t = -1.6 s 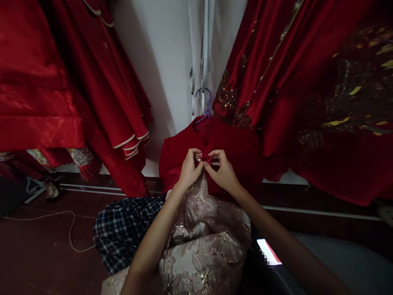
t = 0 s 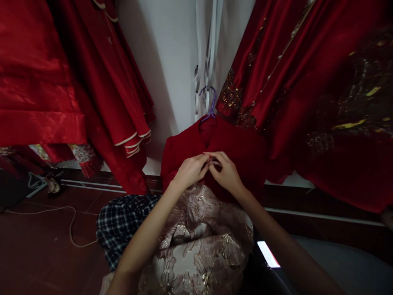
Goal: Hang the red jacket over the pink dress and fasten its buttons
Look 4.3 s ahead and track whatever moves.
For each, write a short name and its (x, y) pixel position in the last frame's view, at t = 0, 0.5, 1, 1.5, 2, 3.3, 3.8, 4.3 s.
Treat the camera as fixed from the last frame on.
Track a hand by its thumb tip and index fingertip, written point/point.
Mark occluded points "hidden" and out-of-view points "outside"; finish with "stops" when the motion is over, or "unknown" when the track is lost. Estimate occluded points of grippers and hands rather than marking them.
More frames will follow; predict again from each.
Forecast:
red jacket with ornate buttons: (212, 152) (212, 155) (209, 155) (207, 157) (211, 159) (209, 160) (209, 158) (211, 162)
left hand: (209, 166)/(212, 164) (195, 181)/(205, 163) (180, 187)/(186, 184) (205, 202)/(201, 177) (193, 182)/(195, 181) (182, 172)/(182, 167) (182, 175)/(182, 170) (186, 195)/(191, 192)
right hand: (211, 164)/(205, 153) (205, 186)/(213, 162) (216, 176)/(215, 170) (242, 161)/(240, 159) (199, 176)/(199, 164) (188, 167)/(186, 165) (205, 174)/(200, 172) (207, 194)/(208, 188)

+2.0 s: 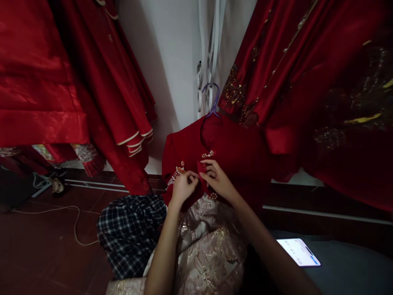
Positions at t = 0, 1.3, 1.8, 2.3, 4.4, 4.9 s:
left hand: (197, 181)/(199, 180) (186, 170)/(186, 166) (186, 174)/(185, 169) (190, 194)/(195, 191) unknown
right hand: (203, 174)/(203, 163) (192, 166)/(189, 164) (209, 173)/(204, 170) (210, 193)/(212, 187) (199, 186)/(199, 181) (200, 186)/(199, 181)

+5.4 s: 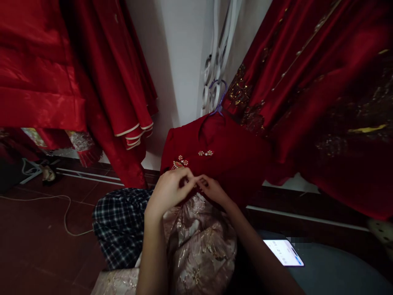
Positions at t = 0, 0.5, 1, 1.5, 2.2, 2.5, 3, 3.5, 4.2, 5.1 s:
red jacket with ornate buttons: (215, 157) (215, 159) (215, 159) (216, 158) (214, 160) (215, 160) (214, 158) (215, 158) (214, 160) (216, 137)
left hand: (187, 180)/(184, 184) (189, 192)/(192, 186) (192, 190)/(190, 186) (194, 184)/(190, 183) (184, 166)/(187, 165) (190, 169)/(190, 171) (202, 160)/(204, 158) (210, 155)/(209, 150) (210, 155)/(210, 154) (178, 143)/(175, 129)
right hand: (198, 183)/(195, 182) (195, 189)/(195, 183) (195, 188)/(194, 185) (198, 187)/(196, 184) (206, 200)/(203, 195) (208, 195)/(209, 191) (208, 194)/(207, 191) (207, 190)/(209, 191) (204, 187)/(205, 187) (247, 147)/(252, 132)

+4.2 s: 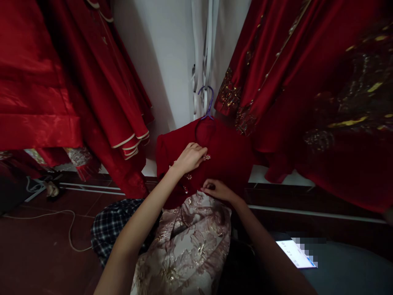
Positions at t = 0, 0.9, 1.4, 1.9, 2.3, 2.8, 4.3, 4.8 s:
red jacket with ornate buttons: (208, 164) (207, 141) (204, 143) (155, 196) (165, 181) stops
pink brocade dress: (190, 244) (190, 244) (190, 244) (190, 244) (197, 225) (192, 225) (202, 229) (206, 231)
left hand: (205, 158)/(206, 158) (173, 149)/(169, 136) (160, 139)/(161, 140) (163, 186)/(165, 181) (164, 135)/(167, 129) (168, 134)/(170, 138) (211, 181)/(212, 177) (216, 182)/(216, 178)
right hand: (204, 191)/(204, 190) (241, 147)/(245, 132) (250, 138)/(248, 135) unknown

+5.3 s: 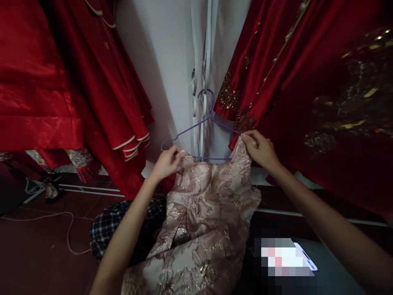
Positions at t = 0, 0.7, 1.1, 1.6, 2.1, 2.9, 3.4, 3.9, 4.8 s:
left hand: (184, 158)/(184, 158) (158, 157)/(159, 156) (161, 151)/(162, 150) (157, 156)/(158, 155) (174, 141)/(175, 141) unknown

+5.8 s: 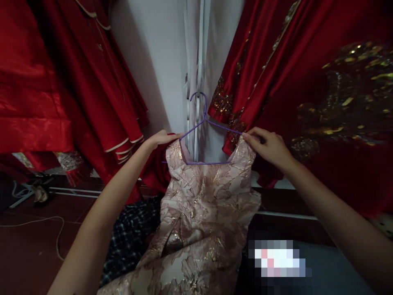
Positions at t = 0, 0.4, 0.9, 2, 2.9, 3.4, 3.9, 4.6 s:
red jacket with ornate buttons: (155, 170) (151, 170) (153, 172) (152, 169) (150, 180) (148, 173) (148, 170) (146, 169)
left hand: (180, 140)/(172, 144) (178, 142)/(174, 147) (181, 139)/(175, 143) (174, 137)/(166, 141) (170, 141)/(167, 132) (165, 143)/(162, 148) (164, 136)/(157, 146) (158, 136)/(154, 136)

